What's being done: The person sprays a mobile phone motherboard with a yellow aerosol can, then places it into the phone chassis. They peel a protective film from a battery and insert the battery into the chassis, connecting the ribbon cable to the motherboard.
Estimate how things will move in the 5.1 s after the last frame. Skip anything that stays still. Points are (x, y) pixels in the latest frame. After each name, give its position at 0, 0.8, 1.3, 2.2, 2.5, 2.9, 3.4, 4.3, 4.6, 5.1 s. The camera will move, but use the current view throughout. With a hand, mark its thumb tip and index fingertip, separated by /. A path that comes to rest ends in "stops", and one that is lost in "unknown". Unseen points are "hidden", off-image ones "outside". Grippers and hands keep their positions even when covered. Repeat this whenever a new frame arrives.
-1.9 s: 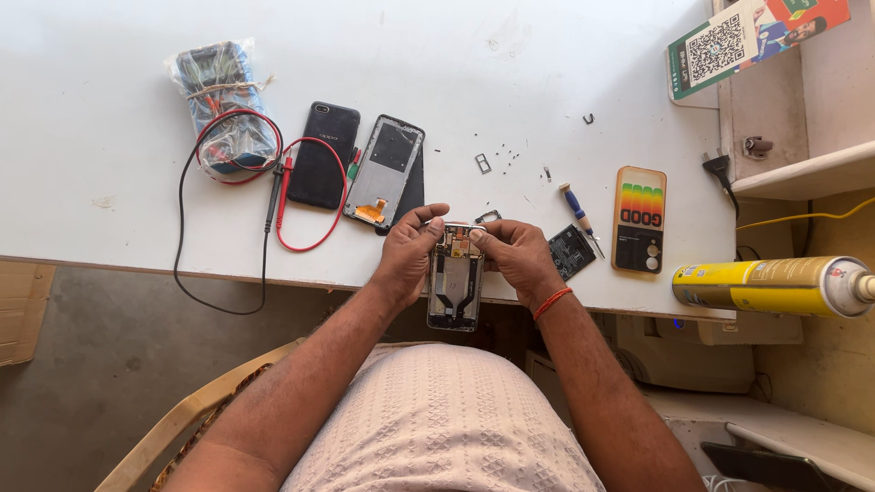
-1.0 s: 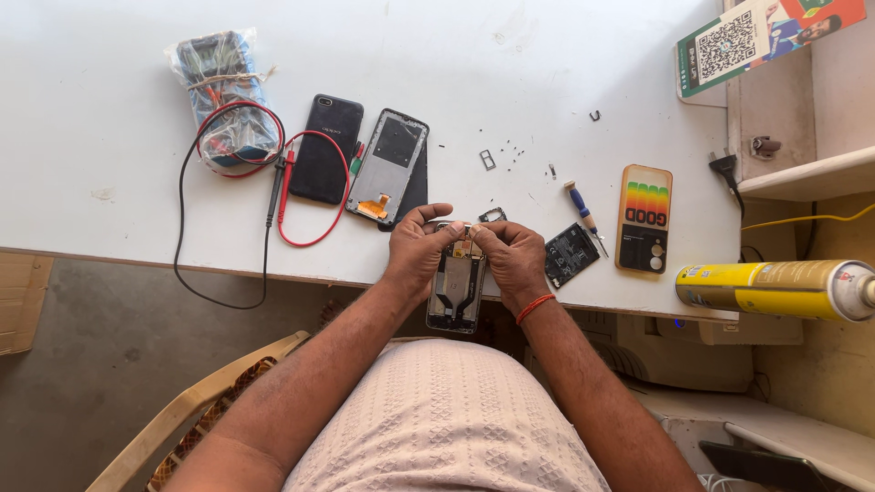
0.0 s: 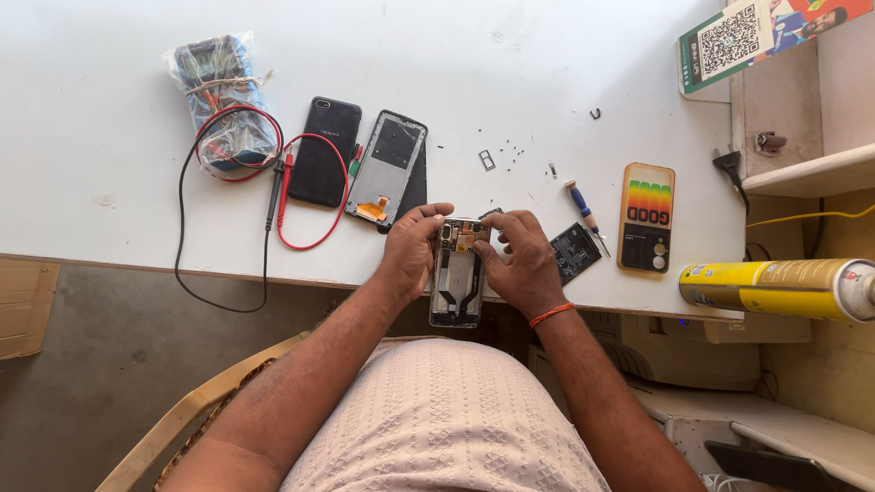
left hand: (437, 216)/(450, 208) (444, 220)/(451, 210) (445, 220)/(454, 207) (443, 216)/(454, 207) (443, 215)/(455, 208) (446, 215)/(457, 210) (448, 215)/(461, 211) (463, 237)/(463, 216) (463, 239)/(462, 217) (461, 224)/(468, 217)
right hand: (475, 245)/(485, 224) (486, 235)/(487, 229) (484, 233)/(487, 226) (474, 247)/(485, 226) (479, 249)/(481, 232) (477, 249)/(480, 228) (478, 246)/(496, 224) (489, 236)/(489, 238) stops

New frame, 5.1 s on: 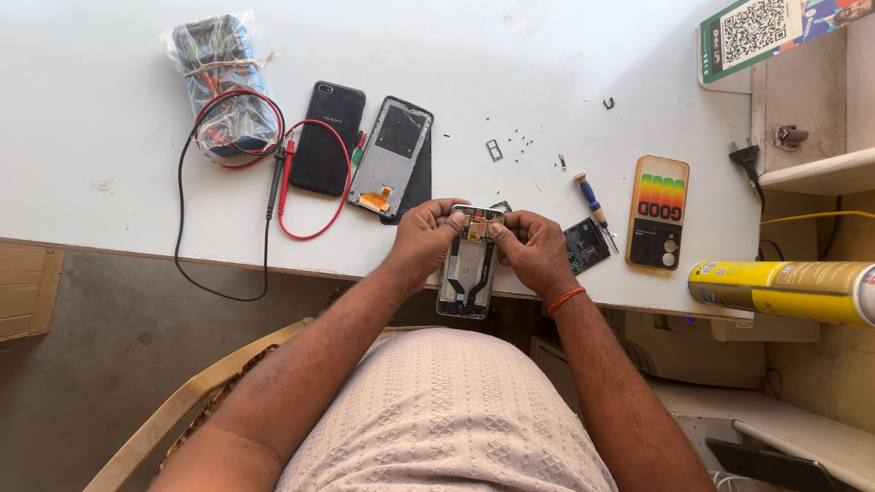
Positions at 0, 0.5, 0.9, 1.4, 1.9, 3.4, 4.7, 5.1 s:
left hand: (466, 211)/(474, 204) (457, 201)/(475, 204) (470, 202)/(476, 202) (465, 208)/(469, 197) (468, 229)/(467, 200) (470, 233)/(467, 199) (468, 230)/(471, 199) (479, 237)/(481, 214)
right hand: (493, 226)/(494, 231) (498, 223)/(496, 228) (503, 223)/(497, 225) (504, 236)/(501, 214) (502, 230)/(501, 216) (498, 231)/(500, 223) (497, 231)/(498, 227) (502, 228)/(503, 218)

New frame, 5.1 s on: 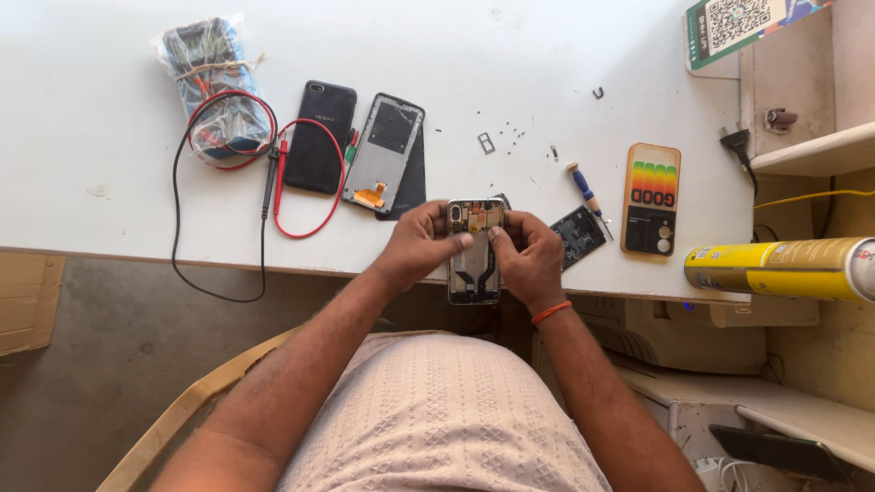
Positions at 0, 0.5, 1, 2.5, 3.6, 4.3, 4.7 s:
open phone chassis with motherboard: (474, 251) (446, 239) (458, 242) (467, 232) stops
black phone battery: (576, 236) (576, 236) (573, 235) (532, 255) (506, 261) (515, 253) (507, 276)
left hand: (471, 238)/(472, 214) (450, 217)/(452, 202) (460, 216)/(462, 209) (450, 237)/(449, 178) (461, 223)/(471, 193) (460, 220)/(463, 190) (461, 219)/(465, 188)
right hand: (494, 227)/(495, 218) (594, 239)/(609, 236) (551, 250)/(614, 239) (557, 230)/(539, 224) (486, 230)/(488, 215) (484, 227)/(490, 218) (472, 236)/(474, 211)

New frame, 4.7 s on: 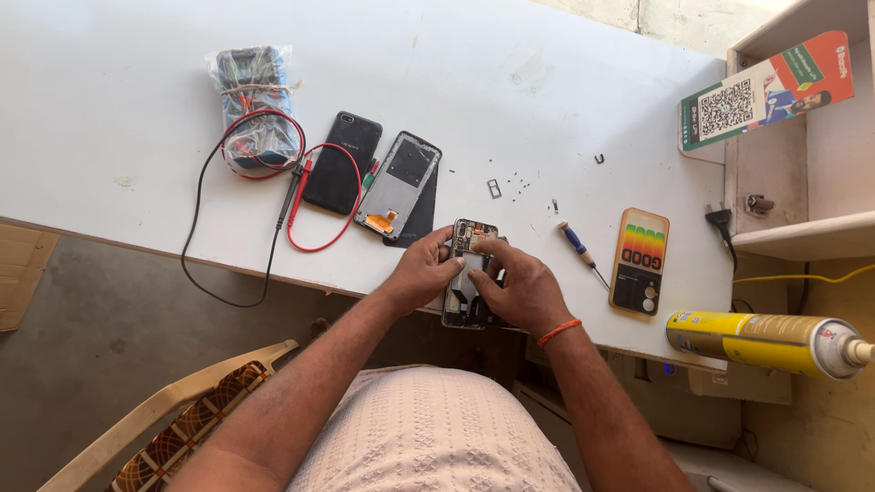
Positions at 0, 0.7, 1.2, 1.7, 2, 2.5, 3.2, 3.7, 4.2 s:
black phone battery: (502, 318) (503, 316) (502, 314) hidden hidden hidden hidden (512, 373) (513, 366)
left hand: (465, 260)/(472, 231) (452, 250)/(472, 239) (455, 247)/(476, 236) (452, 246)/(472, 235) (457, 248)/(479, 234) (460, 244)/(474, 228) (460, 279)/(453, 214) (451, 293)/(441, 203) (461, 289)/(440, 205)
right hand: (474, 277)/(478, 254) (469, 263)/(472, 251) (467, 261)/(470, 246) (458, 268)/(468, 250) (461, 267)/(469, 253) (462, 276)/(469, 247) (490, 308)/(490, 294) (486, 313)/(482, 302) (485, 316)/(485, 293)

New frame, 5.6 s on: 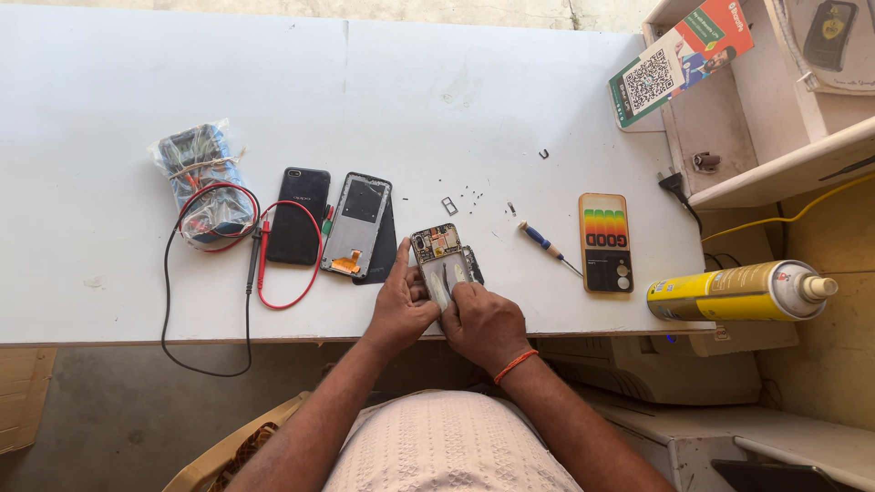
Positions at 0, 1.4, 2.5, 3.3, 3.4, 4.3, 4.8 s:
black phone battery: hidden (496, 303) (509, 255) (459, 283) (460, 284) (454, 292) (452, 294)
left hand: (434, 303)/(401, 237) (454, 298)/(404, 233) (485, 304)/(410, 228) (475, 293)/(411, 229) (470, 288)/(414, 231) (451, 264)/(420, 227) (432, 265)/(427, 227)
right hand: (452, 303)/(462, 307) (519, 298)/(521, 280) (539, 251)/(545, 241) (472, 264)/(470, 255) (471, 264)/(469, 256) (463, 269)/(457, 260) (463, 277)/(460, 264)

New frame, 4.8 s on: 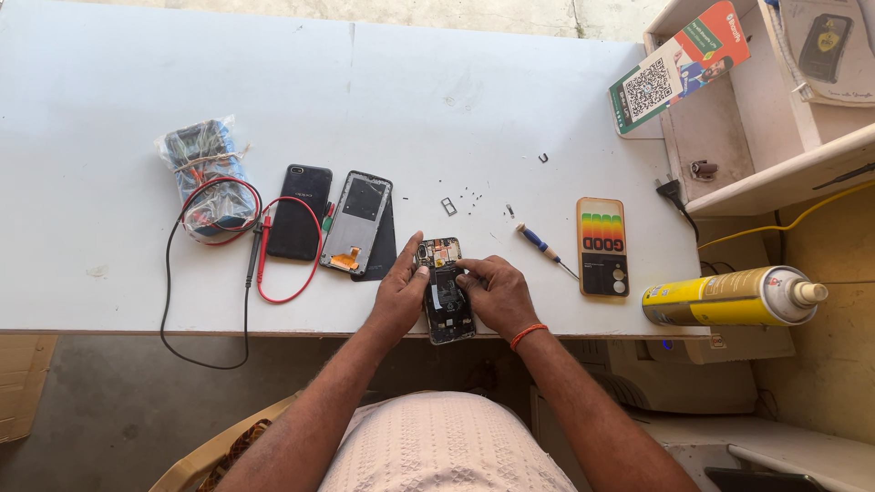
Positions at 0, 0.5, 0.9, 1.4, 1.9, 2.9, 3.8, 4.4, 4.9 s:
left hand: (427, 265)/(423, 228) (425, 269)/(420, 229) (426, 267)/(414, 229) (439, 283)/(411, 229) stops
right hand: (457, 278)/(455, 265) (458, 278)/(461, 270) (465, 308)/(466, 290) (464, 296)/(457, 265) (464, 295)/(461, 261) (461, 281)/(458, 258) (458, 281)/(454, 260) (463, 280)/(457, 259) (454, 273)/(457, 272)

